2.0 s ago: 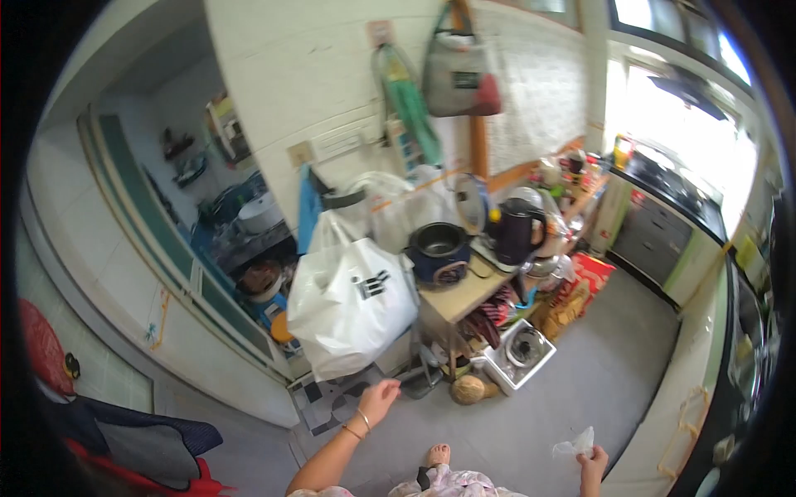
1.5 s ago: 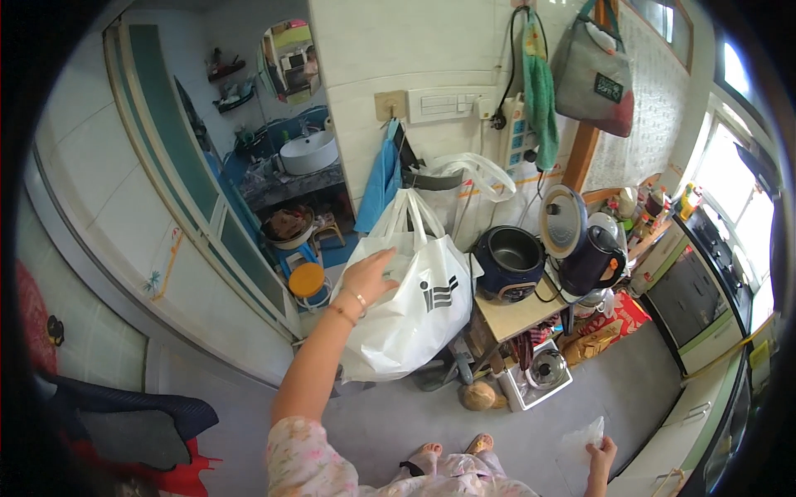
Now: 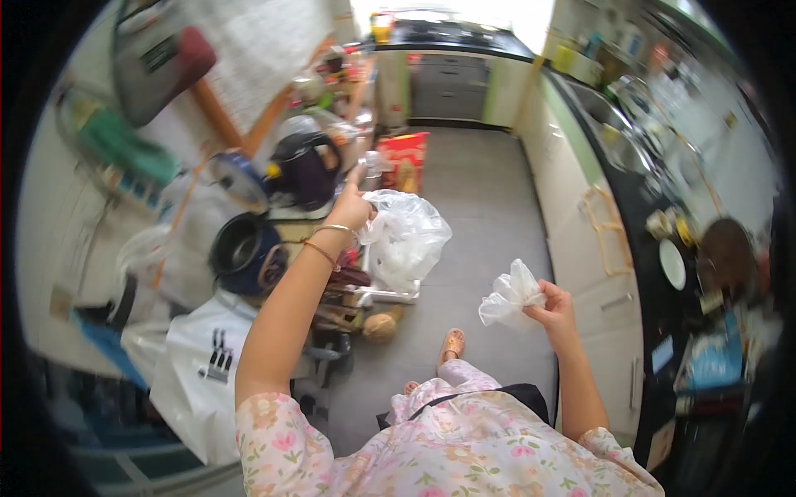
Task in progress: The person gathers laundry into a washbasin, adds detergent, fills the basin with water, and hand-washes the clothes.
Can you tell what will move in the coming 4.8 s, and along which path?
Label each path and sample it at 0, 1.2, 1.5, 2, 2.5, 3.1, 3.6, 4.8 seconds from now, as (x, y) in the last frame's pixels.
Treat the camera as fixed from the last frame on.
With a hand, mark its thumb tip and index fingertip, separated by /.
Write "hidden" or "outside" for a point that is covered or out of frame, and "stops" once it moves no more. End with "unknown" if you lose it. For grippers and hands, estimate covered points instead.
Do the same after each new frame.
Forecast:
small translucent plastic bag: (511, 296) (571, 254) (578, 252) (574, 253) (584, 271) (586, 268) (589, 271) (577, 284)
left hand: (374, 209)/(370, 177) (599, 229)/(593, 238) (591, 226)/(578, 227) (564, 217)/(565, 218) (593, 236)/(585, 240) (594, 242)/(583, 242) (595, 240)/(583, 243) (555, 276)/(552, 263)
right hand: (526, 309)/(526, 298) (576, 253)/(574, 252) (579, 264)/(579, 270) (601, 282)/(604, 286) (603, 293)/(600, 296) (613, 283)/(605, 288) (614, 288)/(606, 290) (605, 300)/(605, 303)

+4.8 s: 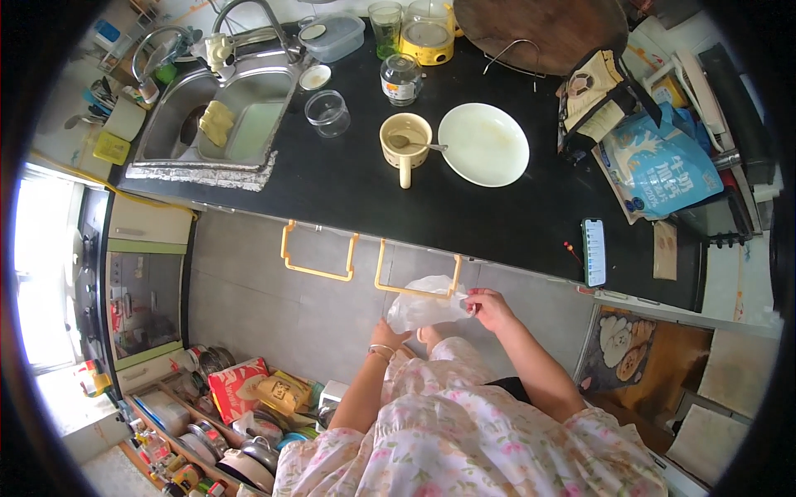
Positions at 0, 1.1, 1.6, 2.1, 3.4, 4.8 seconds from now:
small translucent plastic bag: (425, 304) (402, 266) (403, 270) (398, 264) stops
left hand: (405, 328)/(384, 317) (372, 263)/(380, 248) (376, 298)/(374, 281) (373, 318)/(377, 311) (575, 437)/(574, 434) (514, 496)/(511, 495)
right hand: (470, 297)/(471, 293) (428, 287)/(429, 274) (449, 320)/(442, 307) (521, 320)/(521, 315) (457, 480)/(451, 477) (483, 467)/(480, 469)

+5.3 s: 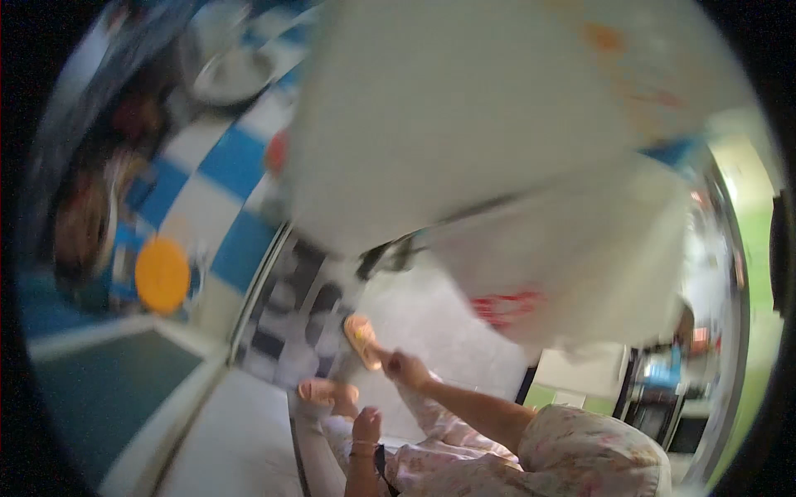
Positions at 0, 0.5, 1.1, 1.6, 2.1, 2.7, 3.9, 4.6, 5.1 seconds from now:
round orange rolling stool: (163, 275) (163, 275) (163, 275) (163, 275) (163, 275) (163, 275) (163, 275) (163, 271) (179, 258)
left hand: (379, 414)/(375, 409) (469, 355)/(462, 357) (503, 286)/(504, 292) (538, 277)/(538, 284) (559, 328)/(551, 330) (533, 425)/(531, 428) (247, 376)/(239, 377) (169, 301)/(156, 303) (174, 274)/(155, 284)
right hand: (392, 366)/(388, 354) (549, 388)/(551, 387) (622, 315)/(622, 317) (649, 281)/(649, 283) (612, 266)/(611, 264) (585, 355)/(580, 354) (339, 304)/(333, 285) (229, 218)/(228, 204) (226, 207)/(230, 198)

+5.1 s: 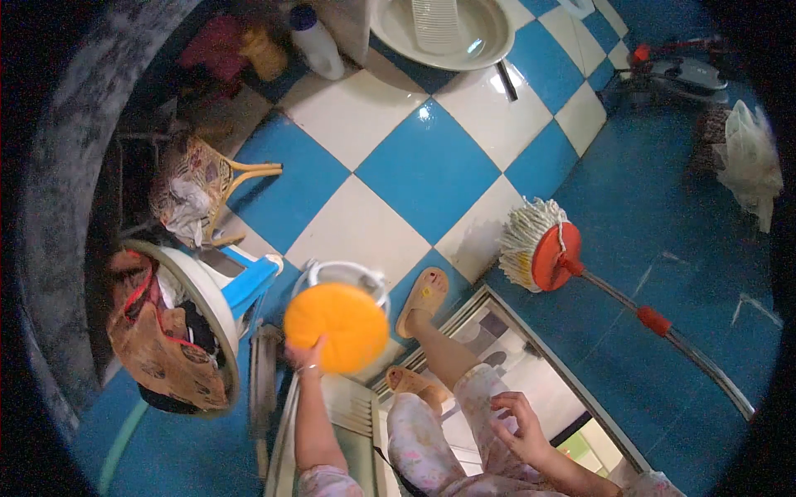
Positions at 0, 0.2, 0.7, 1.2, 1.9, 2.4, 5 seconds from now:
round orange rolling stool: (336, 327) (379, 280) (453, 236) (480, 223) (480, 223) (480, 223) hidden
left hand: (324, 338)/(288, 335) (364, 293)/(324, 292) (396, 254)/(374, 232) (372, 228)/(362, 217) (503, 226)/(478, 222) (475, 148)/(461, 147) (224, 286)/(212, 291)
right hand: (494, 424)/(496, 405) (507, 420)/(511, 401) (537, 389)/(547, 363) unknown

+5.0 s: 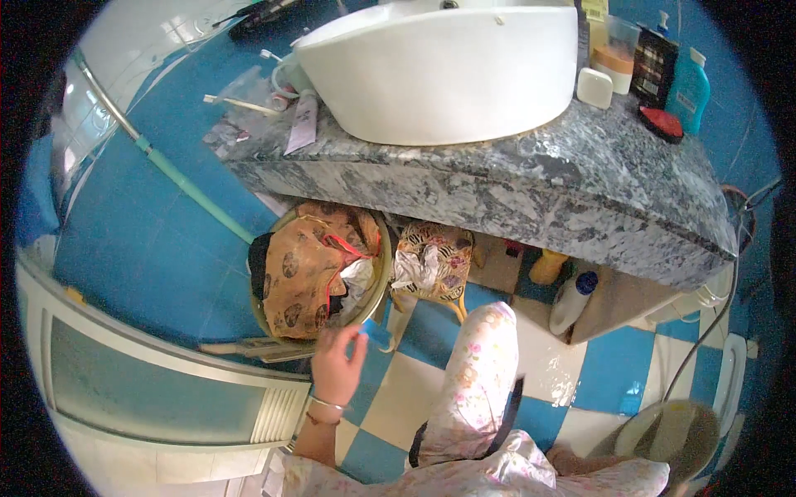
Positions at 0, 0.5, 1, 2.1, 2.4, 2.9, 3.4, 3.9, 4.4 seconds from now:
green laundry basket with clothes: (321, 271) (326, 268) (326, 293) (658, 425) (634, 403) (608, 372) (627, 377) (635, 377) (635, 377)
brown patterned cloth: (308, 270) (314, 263) (319, 291) (672, 429) (657, 406) (693, 411) hidden (655, 490) (655, 490)
beige washbasin with washboard: (668, 441) (662, 447) (656, 453) (648, 470) stops
left hand: (363, 337)/(356, 327) (277, 316)/(285, 319) (296, 363)/(295, 360) (612, 411)/(612, 407) (602, 394)/(601, 390) (572, 375)/(573, 371) (593, 392)/(580, 388) unknown

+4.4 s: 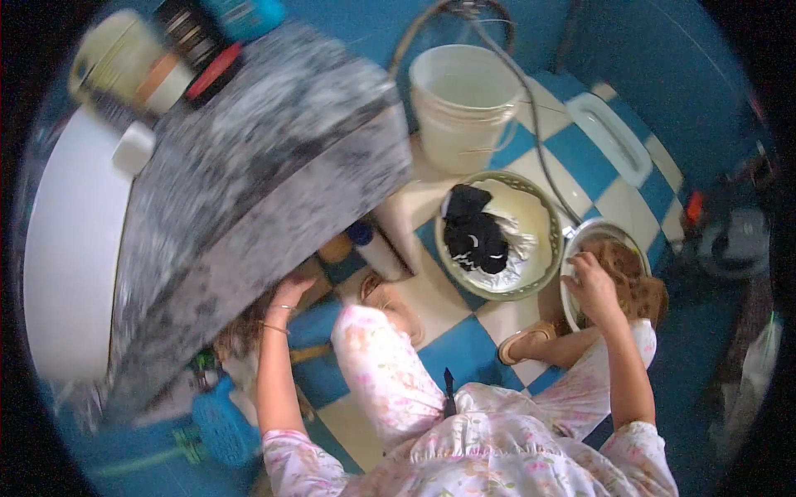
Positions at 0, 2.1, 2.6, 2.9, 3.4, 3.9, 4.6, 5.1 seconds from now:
yellow detergent bottle: (333, 247) (443, 306) (451, 301) (446, 299) (433, 289) (423, 290) (418, 290) (416, 290)
orange bottle cap: hidden (502, 309) (527, 300) (549, 293) (523, 295) (510, 298) stops
left hand: (295, 292)/(292, 291) (474, 335)/(482, 290) (479, 325)/(490, 285) (480, 318)/(488, 278) (466, 310)/(482, 269) (456, 307)/(477, 270) (452, 306)/(469, 269) (451, 305)/(469, 270)
right hand: (561, 279)/(564, 263) (495, 313)/(514, 297) (523, 323)/(532, 287) (548, 309)/(553, 281) (518, 307)/(528, 282) (505, 308)/(514, 286) stops

